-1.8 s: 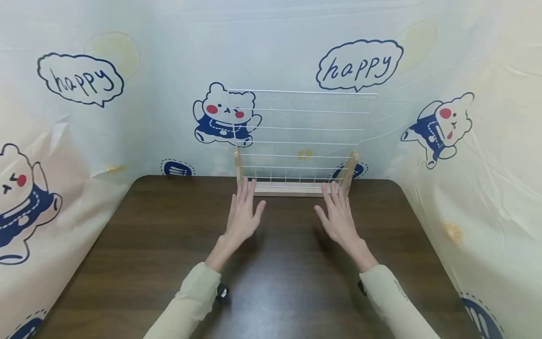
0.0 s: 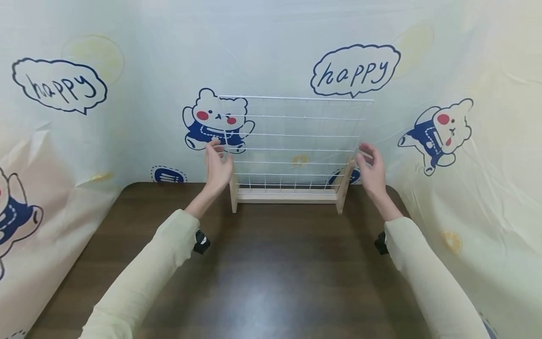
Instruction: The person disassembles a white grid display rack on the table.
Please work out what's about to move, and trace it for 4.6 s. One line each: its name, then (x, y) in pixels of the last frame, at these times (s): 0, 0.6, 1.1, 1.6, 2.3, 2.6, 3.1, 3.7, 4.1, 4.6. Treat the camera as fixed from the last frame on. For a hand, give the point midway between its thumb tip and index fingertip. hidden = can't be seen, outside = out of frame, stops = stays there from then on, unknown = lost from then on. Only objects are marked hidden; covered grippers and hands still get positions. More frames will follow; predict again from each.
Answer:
left hand: (216, 146) (221, 141) (223, 141) (223, 139) (224, 137) (223, 136) (222, 135) (221, 135) (221, 132) (222, 130)
right hand: (353, 149) (349, 143) (346, 142) (344, 142) (344, 145) (345, 142) (345, 138) stops

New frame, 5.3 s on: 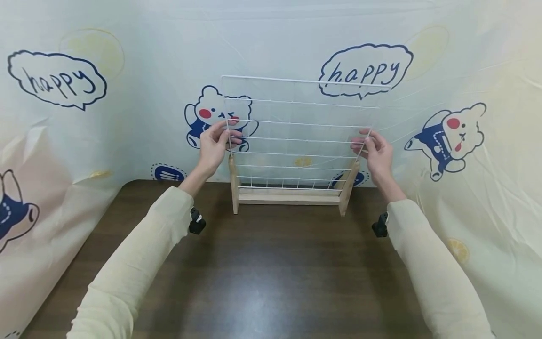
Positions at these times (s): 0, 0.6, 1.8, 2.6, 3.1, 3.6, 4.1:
white wire grid panel: (299, 140) (299, 135) (299, 128) (300, 122) (301, 117) (301, 113) (301, 107)
left hand: (225, 126) (223, 122) (221, 115) (219, 107) (219, 101) (217, 98) (215, 91)
right hand: (356, 134) (357, 127) (360, 120) (364, 113) (368, 108) (371, 101) (374, 95)

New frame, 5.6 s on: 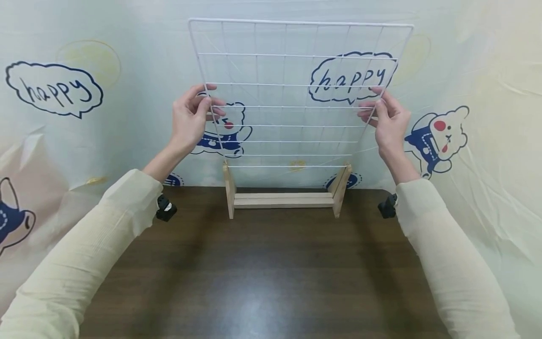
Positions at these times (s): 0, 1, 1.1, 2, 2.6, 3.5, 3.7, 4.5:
white wire grid panel: (294, 106) (296, 102) (296, 102) (295, 112) (299, 123) (295, 142) (295, 145) (293, 166)
left hand: (206, 92) (204, 84) (204, 84) (201, 93) (208, 102) (207, 121) (208, 125) (212, 144)
right hand: (367, 93) (372, 87) (373, 87) (369, 98) (372, 110) (361, 127) (360, 130) (355, 150)

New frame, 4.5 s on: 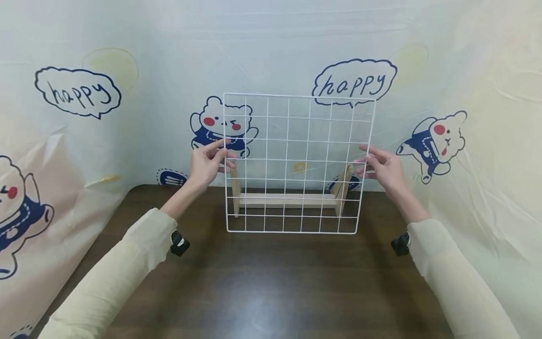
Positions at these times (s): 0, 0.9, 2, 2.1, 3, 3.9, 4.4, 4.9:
white wire grid panel: (296, 166) (295, 187) (294, 197) (295, 198) (295, 211) (292, 222) (292, 227) (292, 234)
left hand: (220, 144) (225, 164) (223, 172) (222, 174) (224, 184) (223, 195) (222, 202) (224, 209)
right hand: (356, 151) (352, 171) (351, 180) (350, 181) (351, 193) (348, 204) (346, 209) (346, 217)

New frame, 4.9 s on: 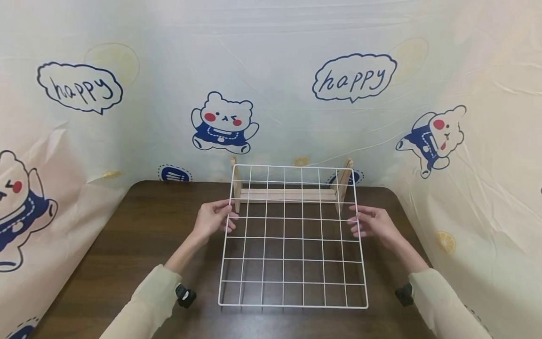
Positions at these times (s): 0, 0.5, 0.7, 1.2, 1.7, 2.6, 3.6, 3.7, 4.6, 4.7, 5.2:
white wire grid panel: (293, 229) (292, 236) (293, 240) (292, 247) (290, 252) (291, 259) (291, 263) stops
left hand: (225, 205) (224, 213) (225, 216) (224, 223) (223, 229) (226, 237) stops
right hand: (346, 212) (344, 220) (345, 223) (344, 230) (341, 234) (339, 242) stops

